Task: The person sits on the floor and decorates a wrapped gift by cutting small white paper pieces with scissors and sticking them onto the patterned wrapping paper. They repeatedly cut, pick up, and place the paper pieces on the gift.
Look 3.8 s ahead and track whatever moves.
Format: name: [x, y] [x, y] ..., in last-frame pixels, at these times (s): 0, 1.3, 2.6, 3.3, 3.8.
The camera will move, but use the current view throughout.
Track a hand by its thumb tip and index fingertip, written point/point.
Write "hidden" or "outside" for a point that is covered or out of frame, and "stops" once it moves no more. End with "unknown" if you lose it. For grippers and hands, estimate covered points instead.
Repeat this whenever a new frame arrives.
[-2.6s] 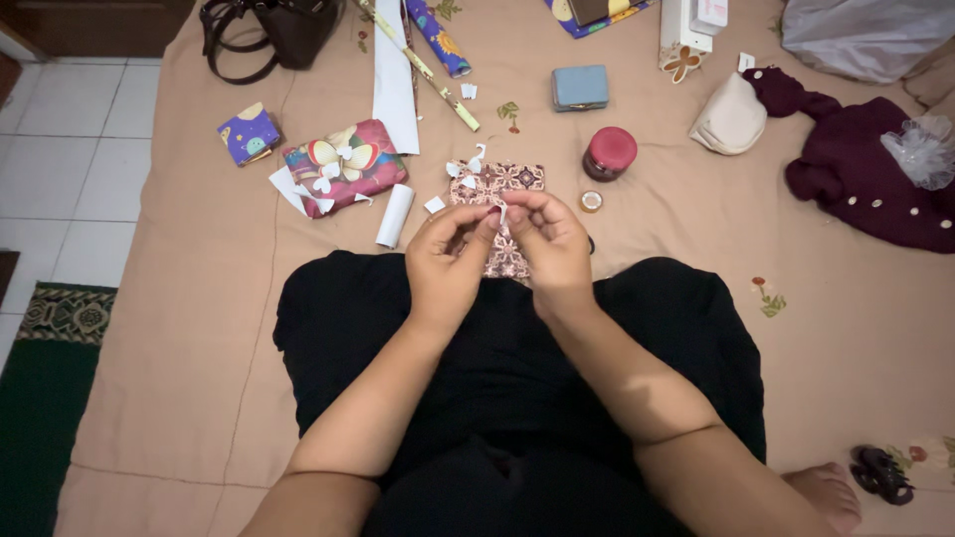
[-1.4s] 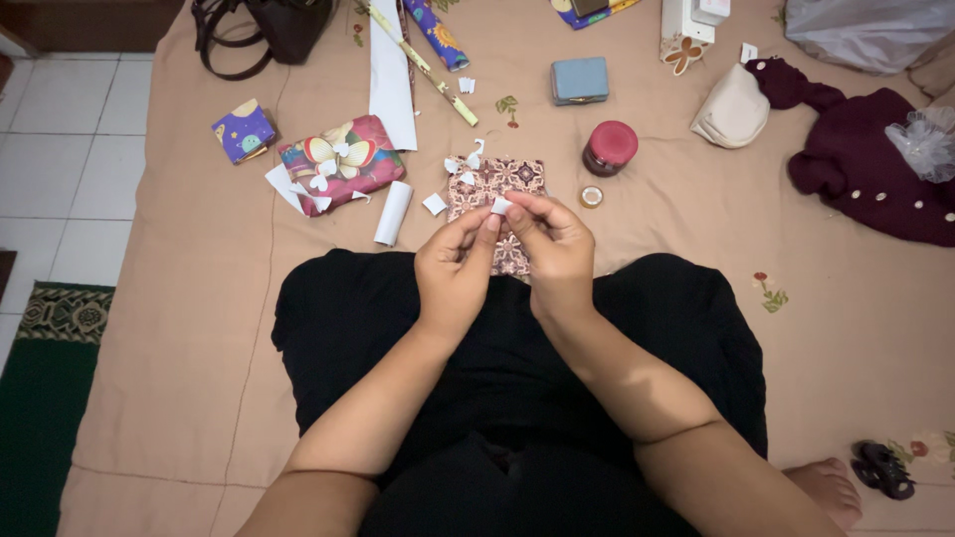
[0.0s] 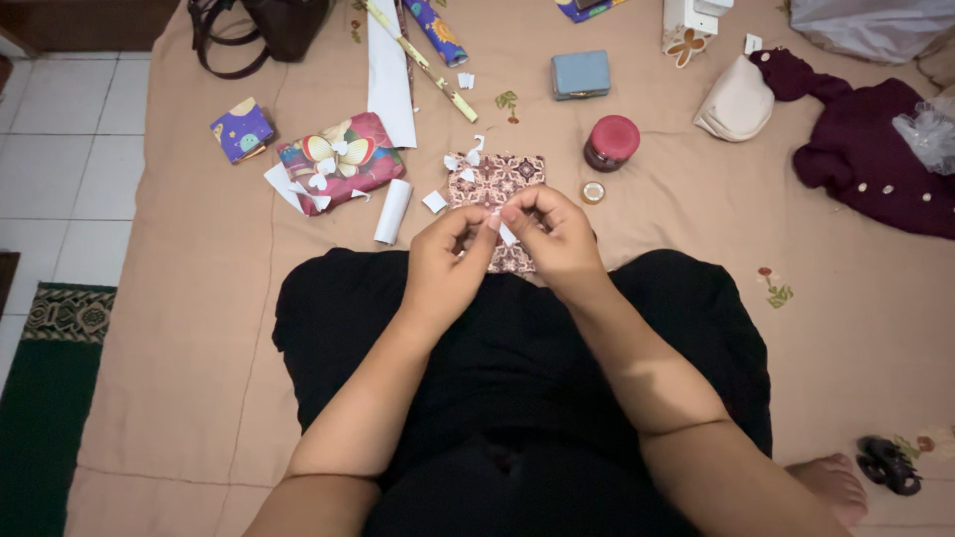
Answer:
black-handled scissors: hidden [567, 184] [488, 236] stops
small white and pink paper piece: [506, 230] [452, 186] [465, 193] stops
left hand: [495, 222]/[496, 221] [444, 203]/[444, 188] [455, 209]/[448, 196] stops
right hand: [505, 210]/[505, 211] [564, 194]/[561, 189] [525, 282]/[498, 276] [526, 284]/[501, 278] [508, 278]/[501, 278]

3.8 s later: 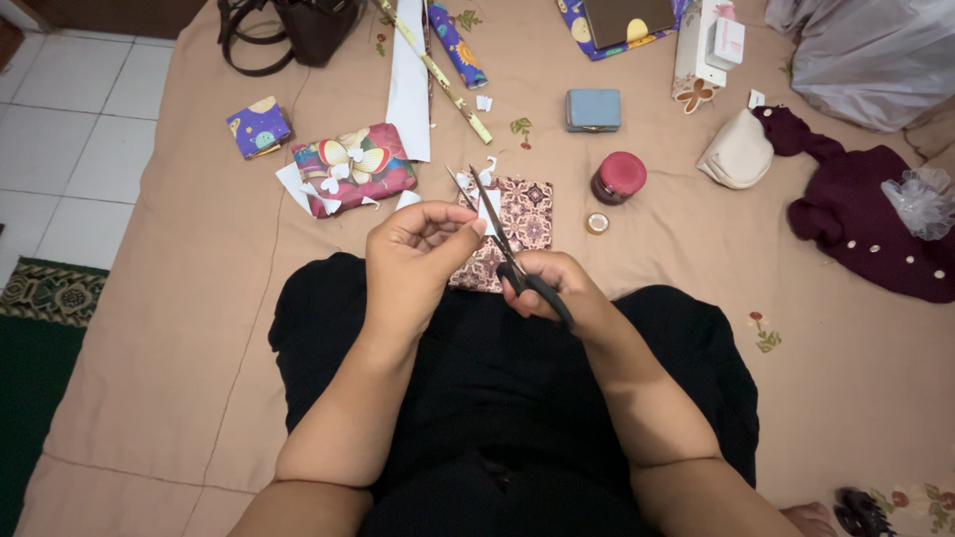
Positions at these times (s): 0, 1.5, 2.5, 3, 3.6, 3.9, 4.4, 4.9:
black-handled scissors: [504, 254] [500, 250] [495, 254] [489, 254] [485, 253] [485, 252] [486, 250] [495, 250]
left hand: [477, 227]/[471, 214] [479, 230]/[473, 217] [474, 222]/[473, 220] [469, 222]/[468, 217] [465, 212]/[462, 208] [466, 211]/[463, 209] [467, 213]/[464, 209] [482, 231]/[481, 226]
right hand: [524, 299]/[513, 298] [506, 291]/[508, 299] [496, 293]/[503, 301] [488, 294]/[497, 303] [484, 297]/[495, 307] [486, 297]/[495, 307] [485, 297]/[493, 311] [494, 295]/[493, 306]

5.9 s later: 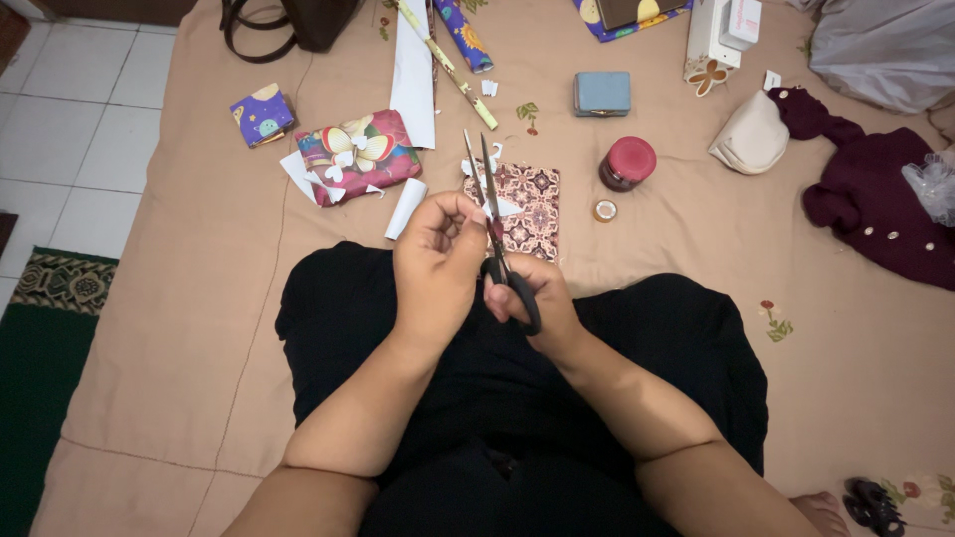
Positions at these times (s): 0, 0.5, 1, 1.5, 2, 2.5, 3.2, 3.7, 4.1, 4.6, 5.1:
black-handled scissors: [497, 242] [493, 244] [494, 247] [492, 247] [489, 246] [492, 246] [494, 246] [491, 247] [491, 246] [495, 226] [526, 208]
small white and pink paper piece: [489, 212] [480, 217] [484, 221] [481, 219] [479, 216] [480, 214] [481, 217] [481, 218] [483, 217] [493, 225] [499, 230]
white and pink paper offcut: hidden hidden hidden hidden hidden hidden hidden hidden hidden [447, 183] [387, 204]
left hand: [481, 220]/[479, 216] [467, 215]/[470, 211] [478, 216]/[476, 212] [474, 213]/[470, 206] [473, 206]/[468, 207] [476, 218]/[470, 212] [478, 214]/[475, 208] [474, 214]/[473, 209] [476, 212]/[473, 208] [457, 195]/[460, 191] [413, 198]/[384, 198]
right hand: [495, 290]/[498, 302] [489, 291]/[495, 302] [489, 294]/[495, 300] [486, 294]/[493, 302] [484, 295]/[497, 302] [486, 295]/[494, 303] [487, 298]/[495, 304] [485, 299]/[494, 305] [485, 297]/[494, 301] [489, 260]/[506, 280] [535, 242]/[553, 245]

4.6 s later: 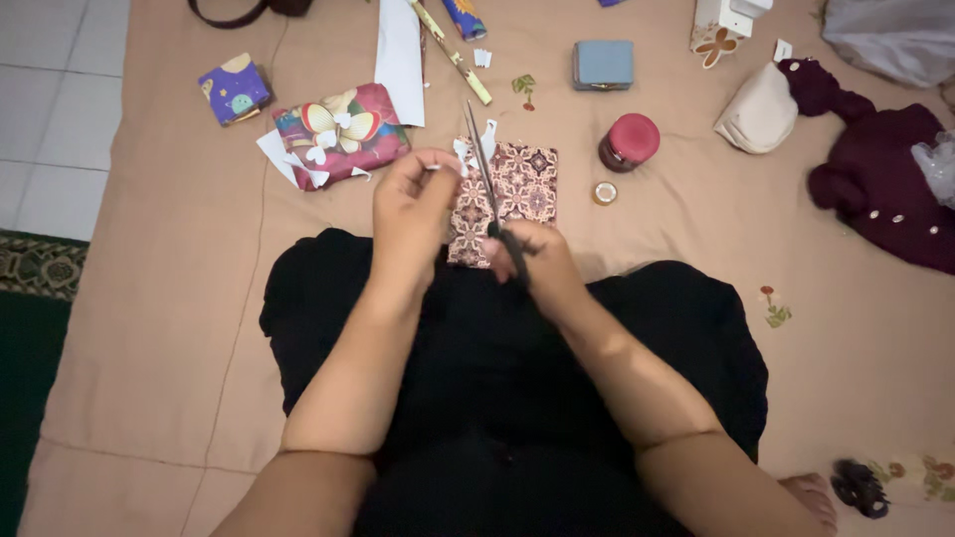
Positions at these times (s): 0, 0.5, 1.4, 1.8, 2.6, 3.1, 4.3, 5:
black-handled scissors: [494, 212] [524, 181] [581, 190] stops
small white and pink paper piece: [488, 200] [494, 203] [501, 211] [511, 202] [512, 199] [513, 196] [504, 198] [490, 215]
white and pink paper offcut: [442, 169] [374, 174] [385, 186] stops
left hand: [450, 172]/[454, 167] [402, 166]/[371, 165] [496, 216]/[501, 206] [503, 208]/[507, 203] [500, 202]/[504, 198] [507, 206]/[504, 202] [489, 201]/[473, 190] [490, 218]/[476, 200]
right hand: [486, 242]/[503, 263] [533, 216]/[551, 218] [571, 216]/[574, 215] [517, 209]/[514, 207] [518, 204]/[512, 204] [518, 206]/[514, 196] [511, 202]/[519, 191] [670, 164]/[675, 165]

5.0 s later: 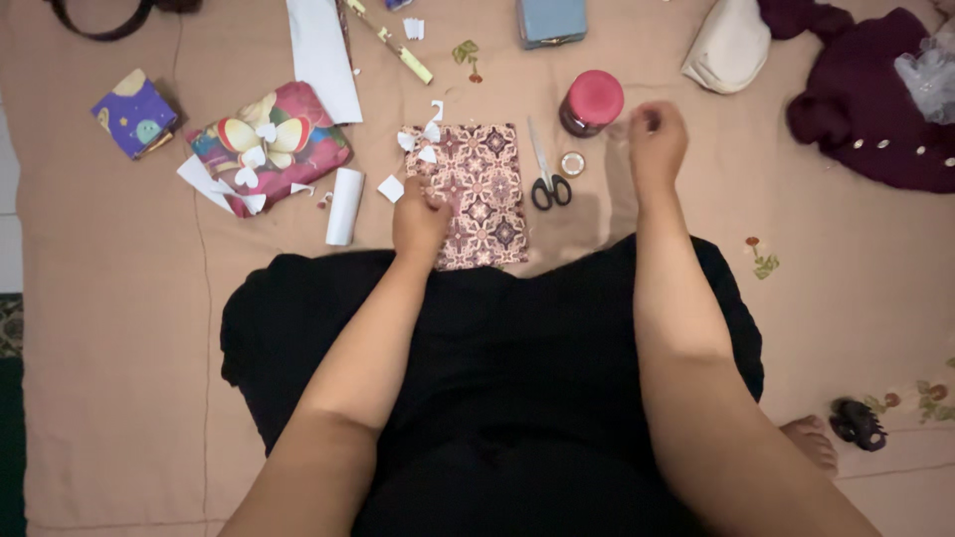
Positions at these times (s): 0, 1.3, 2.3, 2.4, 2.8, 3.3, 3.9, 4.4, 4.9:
piece of clear tape: hidden [598, 124] [533, 149] [523, 190] [487, 253] [500, 270] [509, 286] stops
left hand: [446, 206]/[428, 187] [440, 196]/[423, 179] [468, 174]/[482, 169] [463, 178]/[484, 183] [462, 234]/[472, 221] [481, 280]/[493, 264] [496, 302]/[507, 280] [501, 306]/[506, 287] [495, 297]/[502, 284]
right hand: [635, 113]/[640, 113] [601, 123]/[601, 120] [532, 154]/[545, 150] [524, 191]/[541, 193] [492, 275]/[508, 281] [511, 280]/[524, 237] [521, 293]/[514, 243] [525, 293]/[513, 243] [521, 283]/[501, 236]

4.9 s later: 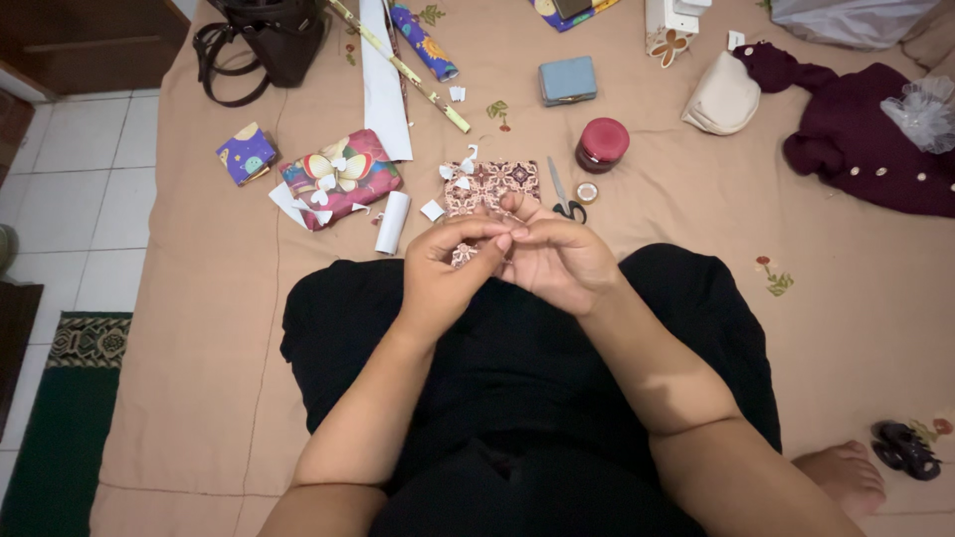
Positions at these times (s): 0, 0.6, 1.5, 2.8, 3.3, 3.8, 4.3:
piece of clear tape: [509, 231] [496, 219] [500, 219] [499, 216] [498, 198] [505, 192] [483, 214]
left hand: [502, 245]/[506, 234] [486, 228]/[487, 215] [492, 227]/[493, 213] [472, 231]/[463, 211] [466, 235]/[452, 210] [487, 248]/[479, 215] [469, 231]/[473, 228]
right hand: [520, 232]/[506, 197] [505, 229]/[510, 211] [510, 228]/[511, 220] [511, 216]/[505, 219] [496, 200]/[494, 202] [508, 193]/[506, 195] [482, 210]/[486, 211]

